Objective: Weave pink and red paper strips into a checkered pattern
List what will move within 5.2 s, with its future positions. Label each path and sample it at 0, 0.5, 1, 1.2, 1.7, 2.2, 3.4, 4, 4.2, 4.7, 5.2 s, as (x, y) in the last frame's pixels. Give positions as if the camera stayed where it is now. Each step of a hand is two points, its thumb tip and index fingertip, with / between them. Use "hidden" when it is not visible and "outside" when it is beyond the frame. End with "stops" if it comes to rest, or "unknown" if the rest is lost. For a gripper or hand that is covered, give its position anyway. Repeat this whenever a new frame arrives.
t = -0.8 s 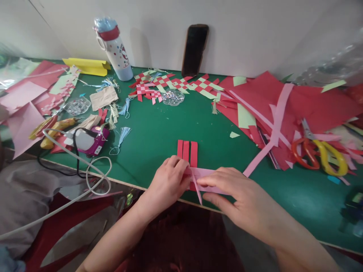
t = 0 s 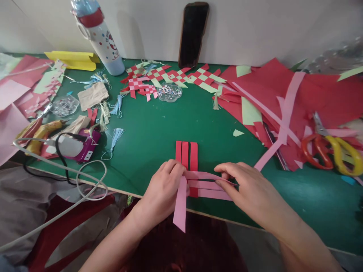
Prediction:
folded pink paper strip: (193, 175) (199, 171) (203, 175) (204, 176) (195, 185) (193, 182) (195, 184) (192, 184) (191, 183) (192, 181) (188, 179)
folded red paper strip: (185, 155) (185, 155) (185, 155) (185, 155) (185, 155) (185, 155) (185, 155) (186, 156) (186, 157) (185, 159) (195, 174)
left hand: (180, 180)/(186, 181) (181, 182)/(186, 163) (180, 183)/(186, 163) (179, 183)/(186, 164) (187, 182)/(193, 168) (184, 179)/(189, 177) (188, 178)/(192, 180) (187, 182)/(189, 180) (189, 182)/(189, 179) (182, 180)/(188, 179) (178, 177)/(184, 177)
right hand: (217, 178)/(217, 176) (213, 173)/(209, 160) (214, 178)/(211, 166) (213, 180)/(211, 170) (209, 194)/(193, 189) (208, 181)/(194, 166) (211, 176)/(197, 168) (189, 148)/(187, 140) (189, 147)/(187, 144) (194, 153)/(191, 154) (209, 182)/(204, 184)

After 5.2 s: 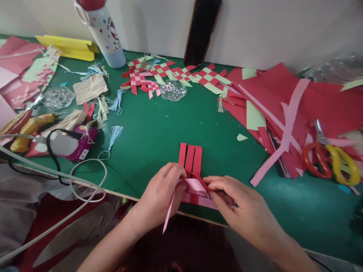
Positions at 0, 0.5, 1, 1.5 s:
folded pink paper strip: (192, 184) (193, 175) (196, 177) (204, 173)
folded red paper strip: (199, 179) (194, 193) (198, 193) (193, 163)
left hand: (180, 182)/(187, 182) (183, 179)/(186, 180) (186, 184)/(195, 181) (181, 185)/(190, 170)
right hand: (214, 188)/(208, 190) (208, 219)/(196, 217) (211, 205)/(202, 203) (199, 171)/(193, 147)

